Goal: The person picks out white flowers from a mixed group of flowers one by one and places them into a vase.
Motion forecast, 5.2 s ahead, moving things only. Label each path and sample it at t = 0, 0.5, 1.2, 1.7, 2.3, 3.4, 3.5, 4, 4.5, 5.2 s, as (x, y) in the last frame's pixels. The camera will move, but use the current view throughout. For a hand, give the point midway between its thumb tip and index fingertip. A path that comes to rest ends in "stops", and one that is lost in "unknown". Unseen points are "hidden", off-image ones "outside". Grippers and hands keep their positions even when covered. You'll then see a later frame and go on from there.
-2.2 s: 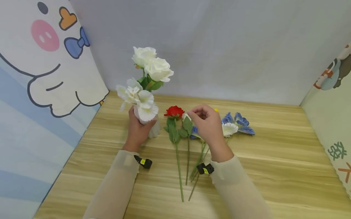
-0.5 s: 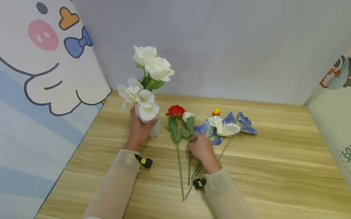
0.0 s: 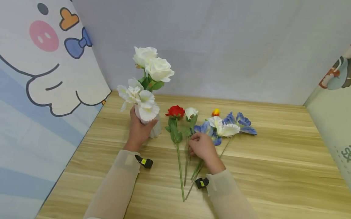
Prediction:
white rosebud with leafy stem: (191, 113) (191, 103) (201, 82) (213, 77) (229, 80) (224, 78) (221, 78) (196, 73) (173, 73) (160, 75)
right hand: (187, 139) (184, 131) (180, 110) (179, 100) (185, 93) (180, 89) (177, 89) (161, 91) (150, 94) (151, 95)

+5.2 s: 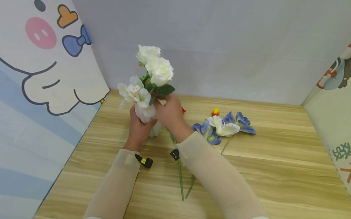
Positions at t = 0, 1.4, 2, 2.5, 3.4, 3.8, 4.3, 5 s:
white rosebud with leafy stem: (161, 74) (145, 75) (137, 74) (138, 76) (141, 82) stops
right hand: (152, 94) (152, 98) (148, 100) (152, 93) (161, 104) (180, 110) (197, 116) (209, 133)

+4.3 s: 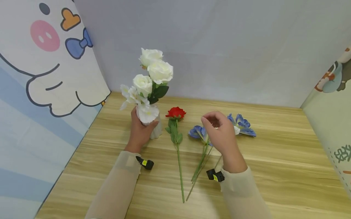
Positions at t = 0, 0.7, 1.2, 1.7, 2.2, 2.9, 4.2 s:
white iris with stem: (236, 130) (236, 130) (236, 130) (225, 129) (227, 126) (227, 127) (213, 98)
right hand: (199, 118) (210, 134) (210, 143) (209, 143) (210, 141) (208, 142) (180, 111)

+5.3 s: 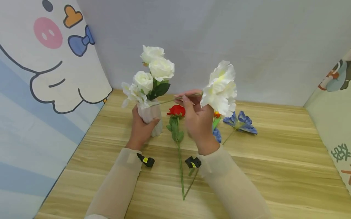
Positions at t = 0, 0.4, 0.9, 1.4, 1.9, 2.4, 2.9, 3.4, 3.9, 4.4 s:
white iris with stem: (220, 90) (207, 94) (178, 73) (162, 82) (150, 89) (147, 90) (149, 93) (151, 96) (148, 95) (147, 96)
right hand: (181, 96) (170, 96) (156, 93) unknown

